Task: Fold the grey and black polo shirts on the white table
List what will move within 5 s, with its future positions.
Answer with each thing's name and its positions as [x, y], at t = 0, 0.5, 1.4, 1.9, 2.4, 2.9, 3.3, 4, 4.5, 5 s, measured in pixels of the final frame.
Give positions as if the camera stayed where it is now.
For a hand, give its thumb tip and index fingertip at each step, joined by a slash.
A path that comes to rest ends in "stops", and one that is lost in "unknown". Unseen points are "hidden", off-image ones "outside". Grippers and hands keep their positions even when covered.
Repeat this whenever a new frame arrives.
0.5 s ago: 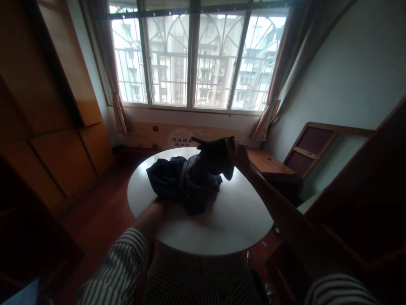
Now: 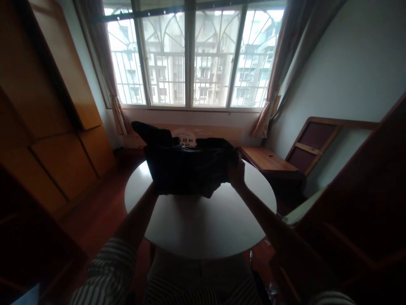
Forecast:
grey polo shirt: [206, 168] [205, 184] [195, 177] [186, 152] [186, 175] [174, 166] [173, 167] [161, 157] [165, 155] [166, 155]
black polo shirt: [171, 169] [200, 216] [197, 199] [211, 182] [192, 205] [176, 185] [175, 185] [159, 171] [167, 169] [158, 169]
right hand: [223, 158]/[221, 153] [234, 172]/[233, 171] [209, 179]/[213, 165] [238, 152]/[233, 146] unknown

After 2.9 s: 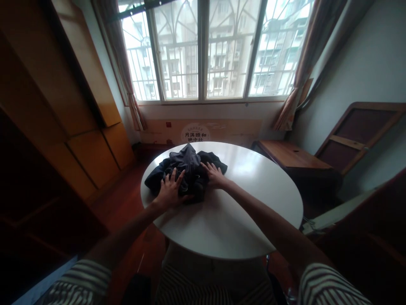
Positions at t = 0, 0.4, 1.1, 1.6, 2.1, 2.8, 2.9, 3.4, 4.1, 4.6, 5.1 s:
grey polo shirt: [185, 163] [184, 164] [173, 153] [176, 151] [178, 151] [175, 155] stops
black polo shirt: [187, 182] [181, 177] [171, 158] [182, 163] [175, 165] [172, 168] stops
left hand: [191, 196]/[183, 172] [179, 196]/[174, 174] [179, 176]/[170, 164] [183, 158]/[173, 149] [182, 161]/[181, 158] [199, 173]/[200, 171] [203, 176]/[205, 172] [208, 196]/[209, 177] [208, 203]/[209, 181] stops
right hand: [204, 187]/[199, 165] [197, 189]/[195, 174] [188, 168]/[184, 159] [231, 191]/[230, 191] [236, 192]/[237, 193] [239, 185]/[240, 186] [238, 183]/[236, 182] [222, 196]/[222, 178] [221, 204]/[223, 182] [221, 204]/[224, 182] unknown

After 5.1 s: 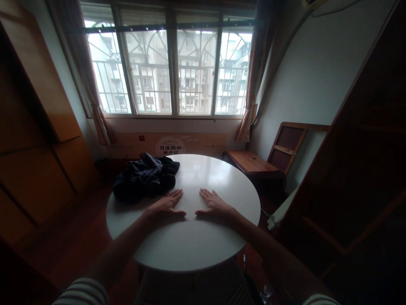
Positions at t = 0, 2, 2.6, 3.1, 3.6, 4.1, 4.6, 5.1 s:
grey polo shirt: [147, 170] [194, 193] [192, 188] [183, 190] [185, 183] [181, 165] [184, 190] [184, 184]
left hand: [185, 215]/[185, 193] [205, 173]/[203, 175] [169, 176]/[171, 177] [174, 177]/[172, 172] unknown

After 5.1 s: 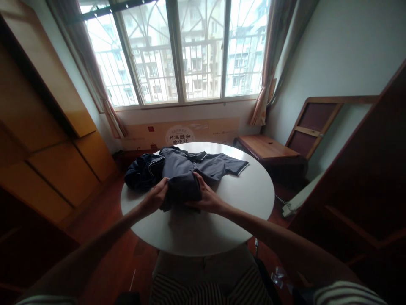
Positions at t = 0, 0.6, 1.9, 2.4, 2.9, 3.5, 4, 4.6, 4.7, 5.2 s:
grey polo shirt: [190, 174] [194, 183] [210, 197] [209, 195] [207, 191] [207, 187] [209, 196] [214, 192] stops
left hand: [169, 185]/[173, 186] [164, 194]/[160, 201] [212, 160]/[210, 159] [200, 156]/[195, 154] [202, 177]/[201, 180] [163, 238]/[172, 236] [208, 185]/[208, 188] [211, 187]/[212, 178] stops
right hand: [189, 204]/[193, 174] [222, 203]/[222, 198] [230, 154]/[225, 153] [207, 156]/[207, 153] [216, 178]/[216, 178] [255, 222]/[250, 230] [245, 161]/[246, 163] [239, 151]/[240, 153] [237, 151]/[239, 150] [226, 150]/[226, 150]

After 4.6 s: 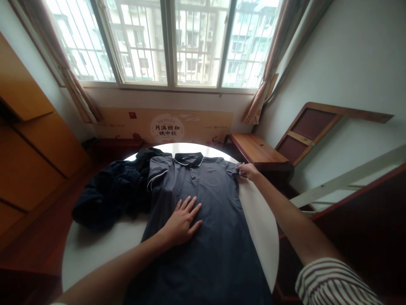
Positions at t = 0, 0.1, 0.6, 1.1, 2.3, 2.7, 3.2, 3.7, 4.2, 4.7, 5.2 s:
grey polo shirt: [203, 220] [203, 220] [202, 219] [198, 217] [194, 225] [194, 226] [193, 227] [193, 217] [195, 221] stops
left hand: [201, 222]/[202, 205] [201, 222]/[202, 205] [201, 222]/[202, 204] [202, 226]/[202, 206] [145, 157]/[145, 161] [177, 186]/[170, 188] [167, 162]/[165, 161] [157, 159]/[157, 157] [164, 194]/[166, 192] outside/[152, 295] outside
right hand: [235, 164]/[236, 166] [233, 164]/[236, 163] [221, 162]/[221, 160] [216, 167]/[215, 161] unknown

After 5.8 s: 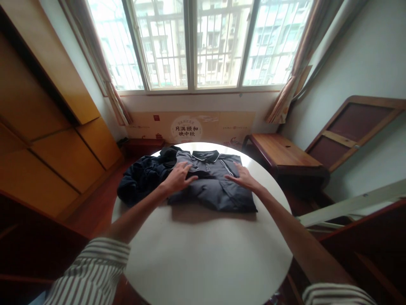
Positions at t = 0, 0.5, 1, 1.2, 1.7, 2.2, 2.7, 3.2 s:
grey polo shirt: [211, 182] [207, 178] [167, 169] [166, 169] [164, 169] [167, 170] [166, 164] [167, 166]
black polo shirt: [145, 176] [145, 176] [139, 181] [147, 185] [150, 184] [156, 191] [148, 172] [157, 168]
left hand: [194, 178]/[192, 168] [191, 165]/[194, 165] [166, 164]/[161, 152] [150, 173]/[145, 162] [150, 174]/[147, 168] [144, 181]/[149, 168] [167, 186]/[157, 168] [193, 202]/[197, 193]
right hand: [227, 176]/[231, 167] [220, 167]/[221, 174] unknown

